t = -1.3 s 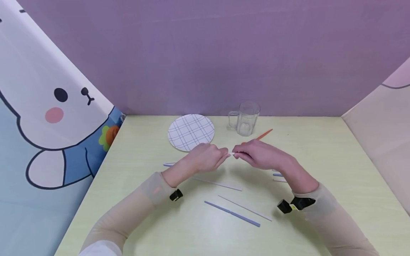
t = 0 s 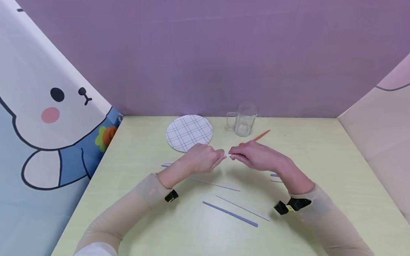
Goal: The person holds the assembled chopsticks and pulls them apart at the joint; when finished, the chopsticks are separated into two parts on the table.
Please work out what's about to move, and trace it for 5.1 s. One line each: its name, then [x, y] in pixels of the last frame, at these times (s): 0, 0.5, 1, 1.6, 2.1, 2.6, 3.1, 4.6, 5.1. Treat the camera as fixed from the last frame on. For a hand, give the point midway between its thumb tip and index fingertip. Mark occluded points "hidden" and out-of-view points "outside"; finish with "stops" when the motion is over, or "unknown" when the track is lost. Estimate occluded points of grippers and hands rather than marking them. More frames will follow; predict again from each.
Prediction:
white chopstick tip half: [218, 156] [218, 157] [218, 154] [218, 153] [182, 148] [175, 156] [175, 180] hidden hidden
white chopstick handle half: [238, 156] [238, 157] [240, 154] [240, 153] [290, 137] [294, 160] [285, 184] [284, 187] [284, 187]
white chopstick tip half: [204, 181] [204, 181] [204, 181] [204, 181] [204, 181] [204, 181] [204, 181] [205, 180] [210, 163]
white chopstick handle half: [228, 188] [228, 188] [228, 188] [228, 188] [228, 188] [228, 188] [228, 188] [227, 188] [232, 163]
left hand: [218, 160] [218, 160] [220, 158] [220, 156] [184, 151] [181, 159] [178, 181] [204, 180] [211, 166]
right hand: [231, 161] [232, 162] [234, 158] [235, 157] [279, 141] [285, 160] [280, 184] [227, 182] [226, 165]

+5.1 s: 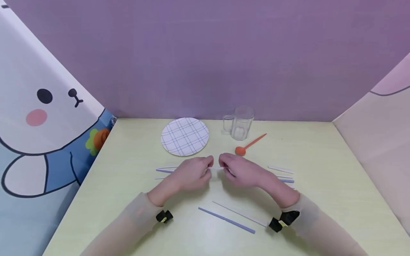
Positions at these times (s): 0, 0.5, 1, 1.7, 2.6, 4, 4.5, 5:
white chopstick tip half: [206, 169] [215, 166] [215, 166] [214, 164] [188, 153] [170, 194] [166, 195] [162, 196]
white chopstick handle half: [229, 169] [236, 167] [236, 166] [236, 164] [281, 138] [282, 196] [283, 200] [283, 200]
left hand: [207, 171] [216, 172] [215, 172] [215, 168] [192, 158] [172, 195] [180, 195] [218, 203]
right hand: [223, 170] [231, 171] [230, 171] [231, 169] [269, 142] [276, 197] [273, 200] [251, 216]

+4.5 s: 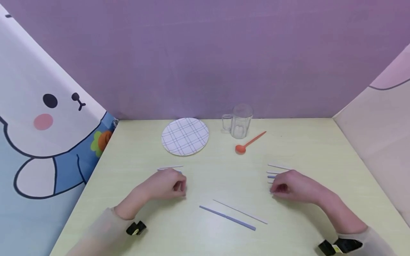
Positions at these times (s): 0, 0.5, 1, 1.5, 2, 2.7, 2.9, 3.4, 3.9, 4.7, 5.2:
white chopstick tip half: [226, 206] [226, 206] [224, 197] [218, 168] [219, 166] [220, 161] stops
white chopstick handle half: [254, 218] [254, 218] [248, 201] [240, 167] [240, 165] [241, 160] stops
left hand: [182, 193] [218, 200] [219, 196] [218, 171] [219, 168] stops
right hand: [272, 196] [251, 212] [247, 201] [234, 170] [235, 170] [237, 167] stops

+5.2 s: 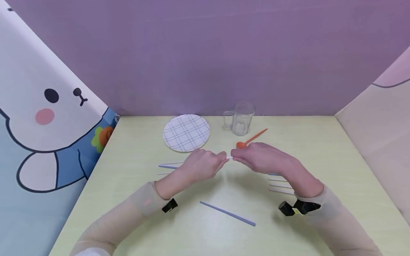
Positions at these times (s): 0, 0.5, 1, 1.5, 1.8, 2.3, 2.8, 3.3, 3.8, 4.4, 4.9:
white chopstick tip half: [220, 159] [184, 158] [179, 171] [175, 196] [175, 196] [172, 185] stops
white chopstick handle half: [241, 158] [282, 137] [283, 161] [281, 188] [283, 196] [282, 190] [283, 189] [283, 189] hidden hidden hidden
blue chopstick tip half: [213, 207] [213, 207] [213, 207] [213, 207] [213, 207] [213, 207] [213, 207] [213, 202] [212, 169] [208, 171] [185, 176]
blue chopstick handle half: [242, 219] [242, 219] [242, 219] [242, 219] [242, 219] [242, 219] [242, 219] [239, 212] [239, 169] [250, 171] [275, 177]
left hand: [220, 162] [188, 161] [182, 174] [178, 197] [177, 197] [177, 187] [204, 200] [209, 201] [214, 171] [210, 173] [187, 178]
right hand: [237, 163] [274, 143] [274, 163] [276, 189] [277, 198] [276, 194] [245, 210] [232, 209] [232, 173] [242, 173] [267, 178]

